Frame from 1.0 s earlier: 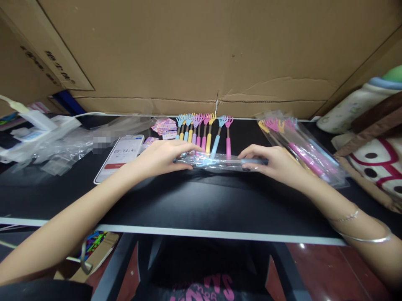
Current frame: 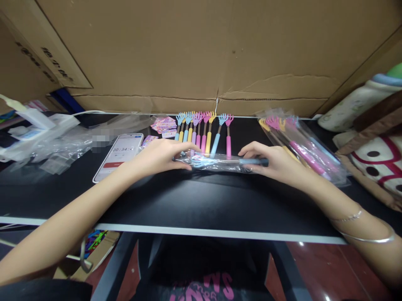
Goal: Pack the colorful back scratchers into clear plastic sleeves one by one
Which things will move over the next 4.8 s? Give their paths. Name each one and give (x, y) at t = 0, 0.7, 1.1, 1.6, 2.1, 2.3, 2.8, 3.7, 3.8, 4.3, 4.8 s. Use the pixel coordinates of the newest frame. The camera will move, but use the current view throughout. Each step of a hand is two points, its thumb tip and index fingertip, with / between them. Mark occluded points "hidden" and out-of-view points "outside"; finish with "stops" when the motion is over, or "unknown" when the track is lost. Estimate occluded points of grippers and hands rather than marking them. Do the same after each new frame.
blue back scratcher: (229, 162) (230, 159) (230, 158) (227, 158) (226, 159) (225, 158) (223, 161) (221, 162) (221, 160) (222, 153) (213, 150)
clear plastic sleeve: (217, 163) (217, 162) (217, 161) (216, 161) (216, 160) (216, 159) (216, 162) (216, 164) (216, 162) (218, 155) (216, 152)
left hand: (190, 168)/(195, 151) (191, 164)/(193, 151) (194, 168)/(196, 151) (193, 168)/(194, 153) (193, 171)/(195, 153) (195, 171)/(196, 154) (193, 171)/(200, 156) (196, 174)/(202, 156) (197, 174)/(201, 150) (196, 158)/(196, 142) (190, 153)/(192, 141)
right hand: (245, 166)/(241, 157) (245, 162)/(244, 155) (247, 159)/(245, 155) (246, 159)/(245, 155) (243, 158)/(241, 156) (244, 157)/(241, 154) (242, 162)/(237, 152) (238, 167)/(240, 157) (239, 164)/(242, 153) (245, 160)/(247, 149) (250, 153)/(246, 149)

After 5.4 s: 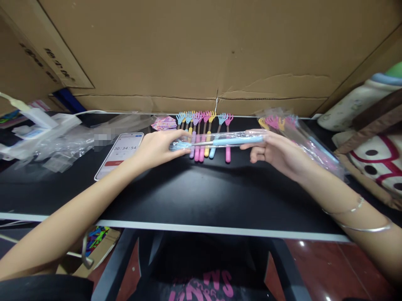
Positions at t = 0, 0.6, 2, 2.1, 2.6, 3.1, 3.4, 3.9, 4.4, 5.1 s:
blue back scratcher: (216, 142) (205, 154) (212, 154) (212, 154) (212, 149) (219, 141) (223, 149) (223, 147) (220, 149) (221, 151)
clear plastic sleeve: (217, 140) (213, 155) (217, 154) (217, 154) (215, 151) (221, 144) (226, 151) (225, 149) (223, 152) (224, 153)
left hand: (189, 150)/(189, 138) (192, 157)/(194, 148) (194, 162)/(197, 156) (194, 163)/(196, 156) (188, 147)/(187, 144) (201, 125)/(207, 124) (209, 131)/(212, 132) (224, 160)/(220, 151) (219, 163)/(213, 162) (229, 180)/(218, 183)
right hand: (258, 136)/(245, 135) (246, 156)/(236, 152) (256, 141)/(242, 142) (254, 143)/(242, 144) (252, 158)/(242, 150) (248, 178)/(228, 144) (243, 180)/(229, 160) (232, 177)/(231, 165) (236, 168)/(224, 168) (244, 173)/(235, 170)

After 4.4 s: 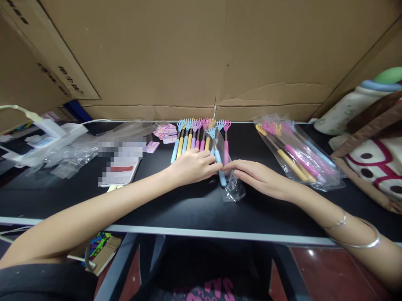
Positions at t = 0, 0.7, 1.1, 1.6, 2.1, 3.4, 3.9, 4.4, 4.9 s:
left hand: (217, 168)/(211, 167) (226, 184)/(216, 187) (219, 179)/(215, 182) (218, 180)/(216, 181) (220, 189)/(213, 183) (219, 170)/(210, 177) (219, 172)/(208, 168) (215, 171)/(219, 175) (220, 171)/(221, 168)
right hand: (233, 172)/(222, 172) (241, 178)/(232, 174) (240, 179)/(230, 174) (237, 185)/(230, 187) (236, 188)/(233, 189) (226, 169)/(239, 176) (225, 171)/(239, 172) (227, 172)/(226, 170) (227, 172)/(225, 167)

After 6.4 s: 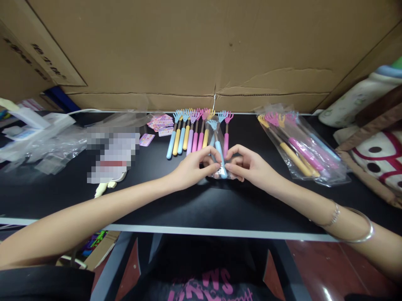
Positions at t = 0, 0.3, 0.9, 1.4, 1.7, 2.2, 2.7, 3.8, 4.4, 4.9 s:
blue back scratcher: (218, 148) (218, 148) (216, 147) (219, 141) (222, 140) (221, 144) (221, 143) (225, 133) (217, 149) (218, 139)
clear plastic sleeve: (218, 147) (218, 147) (216, 145) (219, 140) (222, 138) (221, 141) (221, 141) (225, 127) (218, 145) (218, 133)
left hand: (223, 166)/(219, 164) (223, 167)/(217, 164) (222, 165)/(219, 165) (229, 167)/(229, 156) (226, 175)/(235, 156) (214, 160)/(228, 163) (215, 161)/(220, 166) (221, 170)/(226, 173) (217, 163)/(220, 159) (220, 167)/(219, 166)
right hand: (223, 165)/(228, 161) (224, 166)/(228, 160) (224, 168)/(226, 167) (225, 163)/(232, 162) (225, 162)/(228, 162) (227, 173)/(218, 169) (226, 168)/(222, 170) (224, 167)/(222, 160) (222, 170)/(225, 160) (228, 165)/(230, 155)

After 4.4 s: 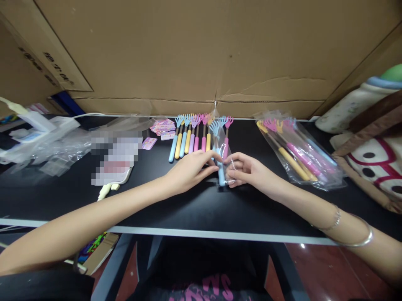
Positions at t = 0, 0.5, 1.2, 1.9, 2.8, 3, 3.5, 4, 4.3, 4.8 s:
blue back scratcher: (218, 153) (219, 143) (227, 142) (228, 144) (244, 130) (276, 125) (327, 134) (313, 143) stops
clear plastic sleeve: (219, 150) (220, 138) (229, 136) (228, 140) (243, 124) (275, 119) (323, 131) (311, 141) stops
left hand: (218, 167)/(221, 163) (221, 171)/(219, 170) (223, 175)/(215, 170) (223, 177)/(219, 173) (210, 172)/(216, 172) stops
right hand: (223, 174)/(226, 164) (229, 169)/(230, 159) (224, 174)/(226, 163) (225, 176)/(223, 165) (246, 160)/(242, 150) (274, 154)/(273, 142) (341, 157)/(328, 142) (332, 163)/(322, 153) (334, 161)/(331, 150) (242, 174)/(235, 175)

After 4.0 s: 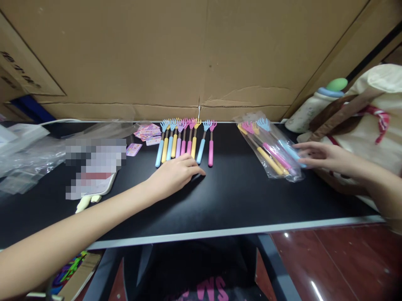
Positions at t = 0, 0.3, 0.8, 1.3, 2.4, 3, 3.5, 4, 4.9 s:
clear plastic sleeve: hidden hidden hidden hidden (93, 136) (92, 135) (93, 135) (99, 133) (185, 67)
left hand: (193, 171)/(203, 175) (194, 171)/(203, 175) (194, 172)/(203, 174) (195, 174)/(202, 174) (96, 119)/(100, 116) (90, 150)/(87, 139) (94, 142)/(88, 136) (94, 136)/(90, 135) (158, 111)/(151, 114)
right hand: (299, 158)/(291, 150) (300, 156)/(297, 147) (226, 173)/(220, 175) (214, 178)/(212, 181) (215, 176)/(213, 180) (216, 176)/(213, 180) (216, 177)/(212, 180) (216, 177)/(213, 180) (215, 178)/(210, 177)

